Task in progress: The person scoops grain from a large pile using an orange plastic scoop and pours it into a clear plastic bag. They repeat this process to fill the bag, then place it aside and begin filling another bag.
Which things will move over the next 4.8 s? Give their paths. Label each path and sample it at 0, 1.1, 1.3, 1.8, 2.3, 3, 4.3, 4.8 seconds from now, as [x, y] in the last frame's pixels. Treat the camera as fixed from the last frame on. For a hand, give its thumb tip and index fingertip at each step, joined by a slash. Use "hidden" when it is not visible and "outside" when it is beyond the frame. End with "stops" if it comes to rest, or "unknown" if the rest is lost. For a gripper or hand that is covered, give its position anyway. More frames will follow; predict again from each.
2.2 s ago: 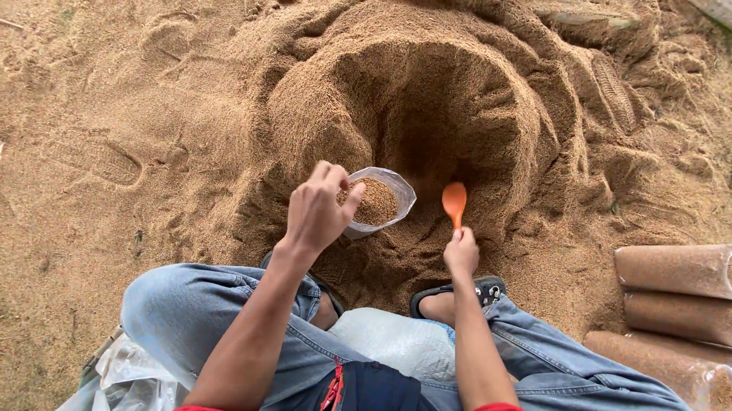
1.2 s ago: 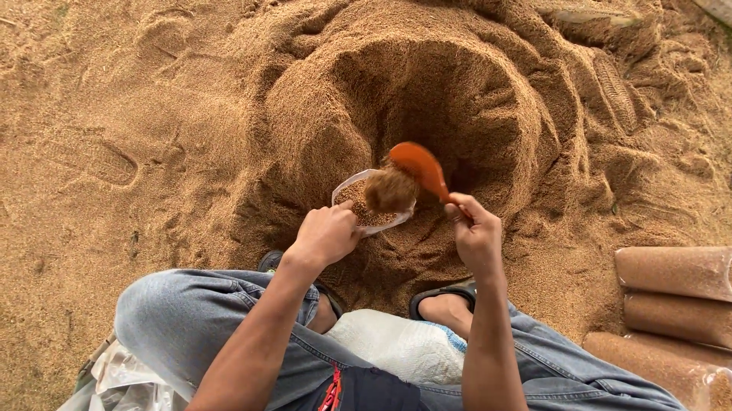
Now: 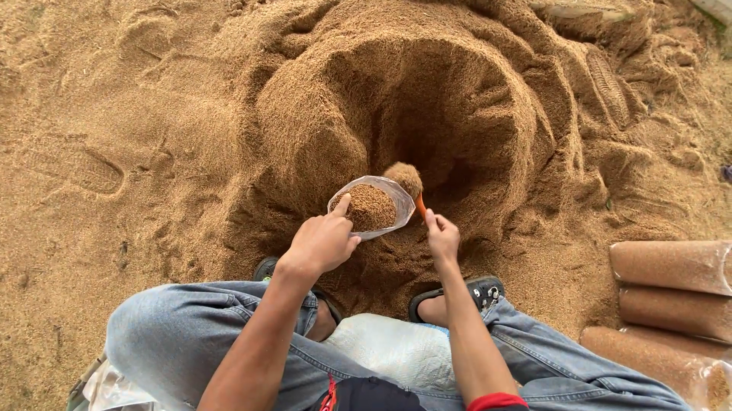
orange plastic scoop: [416, 199] [444, 190] [420, 201] [416, 225] [438, 176] [460, 169] [439, 178] [462, 152]
left hand: [357, 242]/[344, 238] [362, 234]/[344, 238] [360, 233]/[347, 226] [356, 234]/[350, 236] [364, 229]/[350, 229] [370, 224]/[358, 219] [396, 242]/[375, 214] [395, 242]/[371, 230]
right hand: [430, 212]/[422, 226] [440, 214]/[443, 206] [424, 224]/[422, 216] [422, 225]/[412, 234] [467, 194]/[456, 214] [454, 202]/[460, 192] [472, 191]/[464, 206] [479, 181]/[467, 187]

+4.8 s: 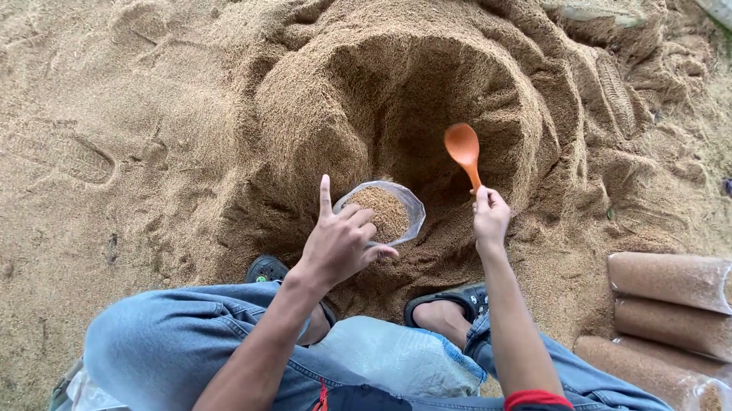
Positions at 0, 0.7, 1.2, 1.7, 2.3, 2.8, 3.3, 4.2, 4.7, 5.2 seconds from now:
orange plastic scoop: [467, 156] [417, 196] [433, 187] [467, 154] [408, 190] [438, 181] [465, 169] [430, 175] [445, 150] [438, 107]
left hand: [395, 250]/[370, 236] [385, 207]/[375, 200] [357, 201]/[359, 182] [357, 207]/[360, 191] [365, 206]/[369, 201] [365, 205]/[371, 201] [357, 203]/[362, 199] [370, 202]/[363, 212] [359, 203]/[354, 215] [368, 206]/[361, 219]
right hand: [482, 188]/[470, 193] [433, 212]/[425, 214] [466, 205]/[457, 213] [479, 189]/[465, 189] [419, 220]/[413, 215] [477, 195]/[463, 205] [472, 197]/[467, 191] [463, 197]/[446, 203] [480, 191]/[473, 191] [448, 127]/[450, 124]

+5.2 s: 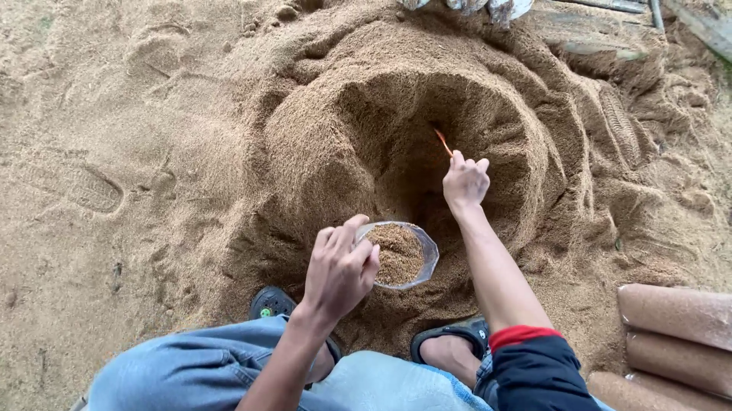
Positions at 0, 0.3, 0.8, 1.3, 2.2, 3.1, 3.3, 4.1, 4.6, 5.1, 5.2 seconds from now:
orange plastic scoop: [443, 140] [420, 183] [425, 159] [433, 217] [439, 227] [428, 246] [440, 229] [394, 209] [400, 215] [432, 186] [407, 193]
clear plastic bag of grain: [397, 255] [398, 257] [387, 259] [372, 253] [368, 257] [369, 261] [368, 264] [367, 257] [365, 256] [369, 257] [363, 258]
left hand: [374, 247]/[368, 259] [368, 250]/[363, 249] [345, 261]/[353, 237] [333, 267]/[335, 234] [329, 257]/[342, 228] [333, 257]/[358, 230] [326, 257]/[361, 227] [322, 247]/[343, 244] [328, 239]/[326, 240] [328, 255]/[325, 282] [320, 262]/[318, 276]
right hand: [453, 160]/[455, 157] [423, 201]/[427, 201] [424, 180]/[426, 178] [450, 239]/[445, 235] [476, 246]/[456, 258] [446, 266]/[433, 271] [465, 249]/[454, 264] [416, 255]/[413, 251] [389, 260]/[406, 250] [419, 242]/[409, 252] [408, 237]/[401, 246]

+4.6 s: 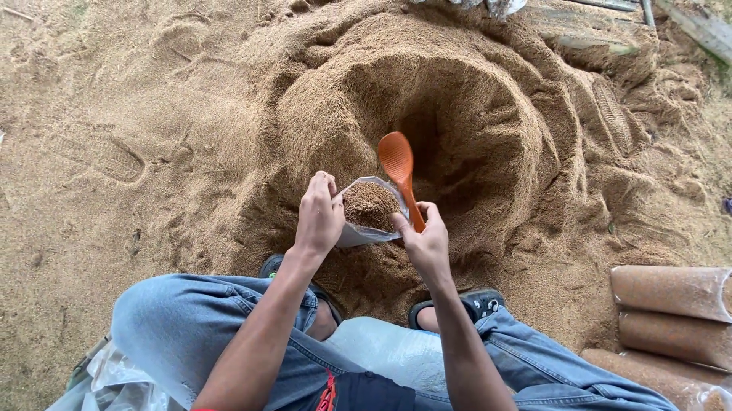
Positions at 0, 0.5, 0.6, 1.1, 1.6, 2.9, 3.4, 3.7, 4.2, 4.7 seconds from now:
orange plastic scoop: [401, 174] [431, 145] [409, 156] [455, 203] [428, 217] [444, 210] [431, 205] [432, 191] [458, 200] [426, 228]
left hand: [336, 197]/[334, 196] [336, 210]/[332, 233] [328, 218]/[326, 233] [341, 212]/[330, 224] [347, 196]/[326, 213] stops
right hand: [391, 213]/[407, 207] [419, 196]/[409, 206] [409, 196]/[402, 205] [456, 232]/[451, 230] [438, 232]/[434, 244] [453, 231]/[451, 227] [455, 220]/[448, 223] [465, 201]/[456, 207] [462, 225]/[460, 218] [438, 252]/[434, 247]

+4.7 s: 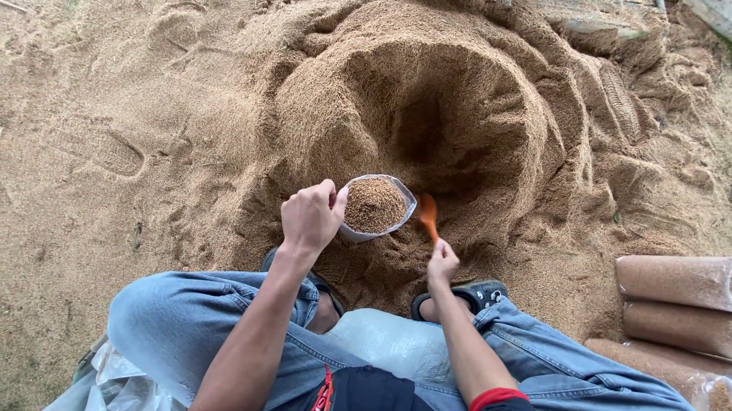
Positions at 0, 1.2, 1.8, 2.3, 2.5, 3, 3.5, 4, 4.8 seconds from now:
orange plastic scoop: [429, 218] [416, 169] [385, 205] [391, 205] [398, 204] [398, 198] [391, 205] [442, 174] [428, 123]
left hand: [347, 191]/[330, 208] [347, 190]/[333, 202] [336, 195]/[331, 200] [335, 193]/[335, 198] [338, 193]/[335, 199] [343, 197]/[337, 212] [346, 194]/[339, 215] [361, 212]/[329, 226] [353, 202]/[328, 228]
right hand: [441, 242]/[437, 237] [453, 197]/[446, 199] [424, 212]/[420, 229] [434, 212]/[429, 230] [438, 216]/[434, 230] [444, 210]/[440, 229] [428, 213]/[435, 238] [457, 205]/[453, 199] [430, 153]/[425, 140]

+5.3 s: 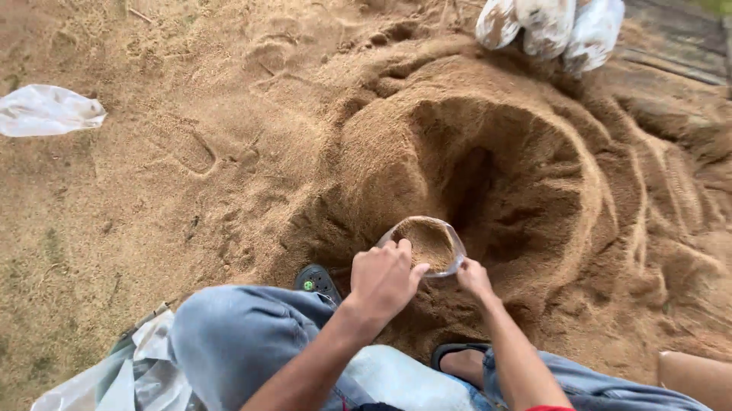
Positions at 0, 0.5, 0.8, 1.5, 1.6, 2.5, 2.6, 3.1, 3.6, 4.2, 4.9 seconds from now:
orange plastic scoop: [479, 217] [482, 256] [460, 274] [475, 227] [469, 228] [464, 258] [455, 271] [464, 229] [496, 192] [454, 257] [447, 222]
left hand: [426, 266]/[402, 258] [435, 271]/[428, 231] [411, 245]/[408, 229] [408, 242]/[391, 229] [405, 241]/[388, 230] [416, 287]/[401, 253] [419, 294]/[411, 255] [405, 243]/[394, 225] [395, 226]/[382, 222] [396, 232]/[387, 219] [391, 234]/[366, 234]
right hand: [452, 271]/[449, 258] [477, 276]/[479, 278] [461, 289]/[462, 285] [498, 244]/[492, 249] [493, 244]/[488, 247] [467, 283]/[466, 277] [457, 289]/[456, 285] [487, 246]/[480, 257] [520, 238]/[513, 224] [463, 271]/[456, 274] [488, 245]/[479, 246]

